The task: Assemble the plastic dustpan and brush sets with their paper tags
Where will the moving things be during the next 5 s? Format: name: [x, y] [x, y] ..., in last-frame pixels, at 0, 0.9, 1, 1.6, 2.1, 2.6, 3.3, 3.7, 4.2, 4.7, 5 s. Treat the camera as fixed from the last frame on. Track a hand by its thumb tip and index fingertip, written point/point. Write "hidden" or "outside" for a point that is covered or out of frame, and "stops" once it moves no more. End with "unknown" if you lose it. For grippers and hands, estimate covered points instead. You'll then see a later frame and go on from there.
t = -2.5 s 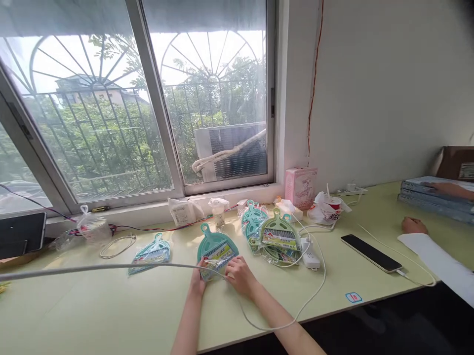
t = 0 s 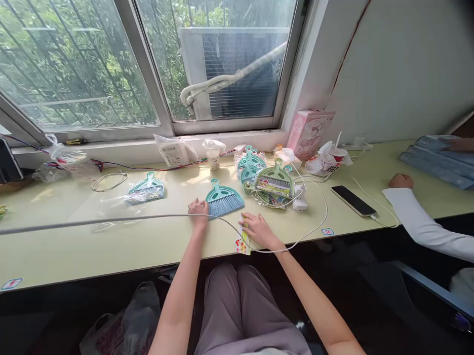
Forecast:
teal plastic dustpan: [222, 197] [219, 191] [219, 190] [184, 196] [195, 201] [176, 191] [193, 192] [203, 193] [212, 195] stops
small teal hand brush: [223, 199] [226, 188] [225, 187] [226, 200] [231, 205] [232, 214] [225, 205] [210, 193] [215, 197] stops
colorful paper tag: [244, 242] [245, 203] stops
left hand: [207, 202]/[208, 202] [217, 206]/[217, 202] [218, 206]/[217, 202] [165, 207]/[164, 202] [178, 205]/[176, 203] [168, 205]/[161, 199] unknown
right hand: [248, 226]/[239, 221] [221, 191]/[221, 186] [222, 190]/[222, 187] [222, 185]/[227, 189] [238, 193]/[237, 192] [235, 200]/[236, 199] [236, 170]/[232, 168] [223, 173]/[222, 168] [211, 184]/[213, 179] stops

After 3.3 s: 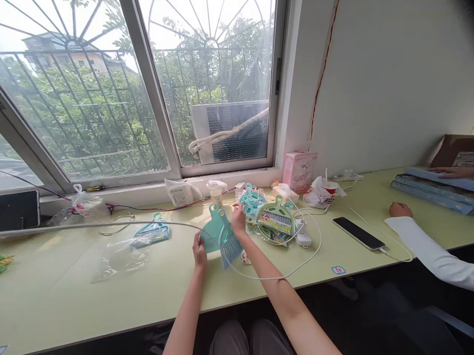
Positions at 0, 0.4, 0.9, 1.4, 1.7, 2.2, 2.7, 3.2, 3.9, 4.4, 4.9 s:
teal plastic dustpan: [198, 232] [208, 232] [217, 233] [218, 237] [218, 236] [205, 230] [218, 232] [218, 230] [218, 231] [219, 232] [215, 238]
small teal hand brush: [230, 244] [215, 231] [220, 235] [220, 240] [219, 239] [207, 230] [218, 234] [218, 230] [218, 230] [219, 230] [215, 236]
colorful paper tag: [245, 257] [245, 257] [245, 257] [245, 257] [245, 257] [252, 254] [228, 237] [223, 238] [220, 239] [224, 239] [221, 244]
clear plastic bag: [121, 260] [121, 260] [121, 260] [121, 260] [121, 260] [121, 260] [121, 260] [121, 260] [121, 260] [119, 260] [172, 297]
right hand: [238, 208]/[234, 206] [227, 211]/[226, 206] [215, 222]/[217, 217] [215, 221]/[219, 221] [217, 220]/[219, 219] [250, 253]/[245, 245] [226, 234]/[226, 226] [222, 235]/[227, 224] [223, 236]/[223, 235] [224, 237]/[225, 235] [223, 241]/[222, 239]

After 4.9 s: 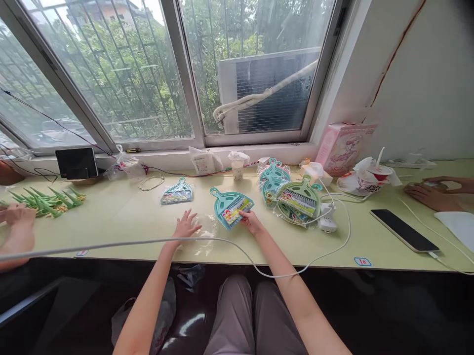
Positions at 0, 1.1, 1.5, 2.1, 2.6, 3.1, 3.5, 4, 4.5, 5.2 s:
teal plastic dustpan: [231, 207] [222, 217] [229, 210] [231, 203] [244, 196] [241, 197] [243, 197] [242, 198] [241, 200] [240, 203]
small teal hand brush: [231, 205] [222, 215] [229, 209] [231, 202] [244, 194] [242, 196] [243, 196] [242, 196] [241, 198] [240, 201]
colorful paper tag: [236, 212] [229, 220] [233, 215] [238, 210] [248, 204] [245, 206] [246, 206] [243, 206] stops
clear plastic bag: [191, 247] [208, 209] [226, 211] [232, 205] [245, 199] [242, 201] [244, 201] [243, 202] [242, 204] [241, 208]
left hand: [199, 225]/[196, 214] [196, 205]/[196, 207] [213, 208]/[215, 211] [207, 195]/[200, 192] [239, 207]/[238, 205] [240, 211]/[237, 206] [234, 206]/[239, 206] [240, 210]/[237, 206] [240, 213]/[234, 209] [235, 213]/[234, 210]
right hand: [238, 211]/[238, 209] [231, 219]/[229, 216] [233, 215]/[232, 213] [238, 210]/[236, 207] [247, 205]/[249, 204] [245, 207]/[246, 204] [245, 206]/[248, 203] [244, 207]/[246, 204] [244, 207]/[245, 204] [262, 216]/[256, 213]

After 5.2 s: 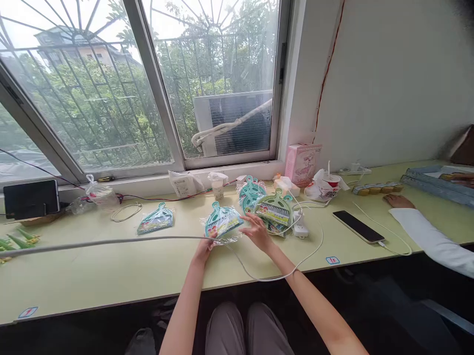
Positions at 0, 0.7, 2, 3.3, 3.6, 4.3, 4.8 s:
teal plastic dustpan: [222, 222] [229, 223] [270, 199] stops
small teal hand brush: [222, 220] [229, 221] [270, 198] stops
colorful paper tag: [224, 228] [231, 232] [269, 209] stops
clear plastic bag: [223, 226] [230, 227] [270, 203] stops
teal plastic dustpan: [156, 219] [156, 219] [156, 219] [157, 218] [185, 228] [216, 237] [217, 225]
small teal hand brush: [156, 218] [156, 218] [156, 218] [157, 217] [184, 227] [216, 236] [217, 225]
colorful paper tag: [156, 226] [156, 226] [156, 226] [157, 225] [185, 235] [213, 248] [219, 234]
clear plastic bag: [156, 222] [156, 222] [156, 222] [157, 221] [184, 231] [215, 241] [218, 229]
left hand: [218, 232]/[217, 230] [225, 235]/[224, 234] [216, 232]/[218, 229] [173, 232]/[172, 226] [202, 244]/[204, 239] [211, 233]/[207, 228] [205, 224]/[207, 224]

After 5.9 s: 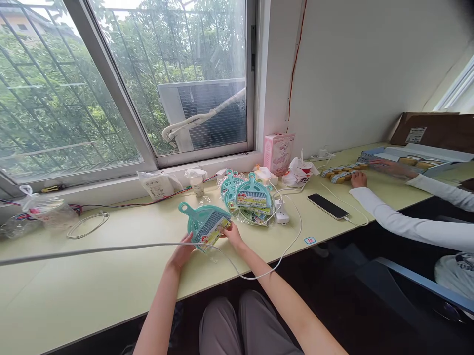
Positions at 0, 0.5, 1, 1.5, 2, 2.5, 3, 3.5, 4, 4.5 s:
teal plastic dustpan: [206, 224] [207, 228] [215, 221] [204, 227] [178, 219] [179, 219] [188, 218] [188, 223] stops
small teal hand brush: [207, 223] [209, 226] [216, 220] [206, 226] [182, 219] [183, 220] [193, 217] [193, 218] [195, 223] [195, 223]
colorful paper tag: [213, 235] [215, 237] [220, 229] [215, 239] [220, 243] [219, 244] [215, 248] stops
clear plastic bag: [207, 232] [179, 225] [141, 243] stops
left hand: [194, 231]/[199, 228] [169, 227]/[174, 220] [169, 228]/[174, 225] [194, 230]/[196, 229] [182, 230]/[179, 224] [186, 231]/[180, 224] [195, 230]/[186, 227] [199, 235]/[190, 228] [192, 234]/[191, 227] [191, 233]/[190, 226]
right hand: [218, 227]/[221, 222] [217, 228]/[221, 225] [223, 223]/[227, 221] [220, 231]/[222, 223] [226, 233]/[223, 227] [227, 227]/[222, 226] [195, 226]/[194, 214] [191, 225]/[193, 213] [196, 223]/[196, 216] unknown

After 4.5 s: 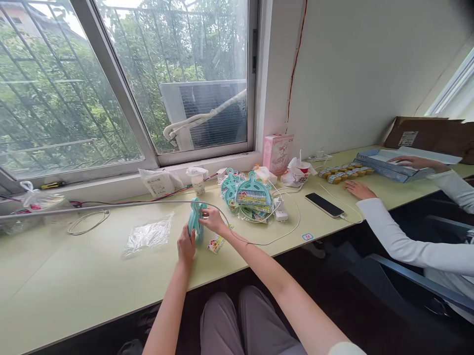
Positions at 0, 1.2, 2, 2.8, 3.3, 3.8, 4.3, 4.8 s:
teal plastic dustpan: [193, 221] [198, 233] hidden [188, 228] [191, 229] [187, 222] [194, 223] [197, 225]
small teal hand brush: [199, 219] [230, 230] [216, 236] [192, 231] [194, 231] [191, 223] [198, 226] [198, 225]
colorful paper tag: [217, 244] [217, 244] [217, 244] [217, 244] [217, 244] [219, 242] [221, 245] [203, 233]

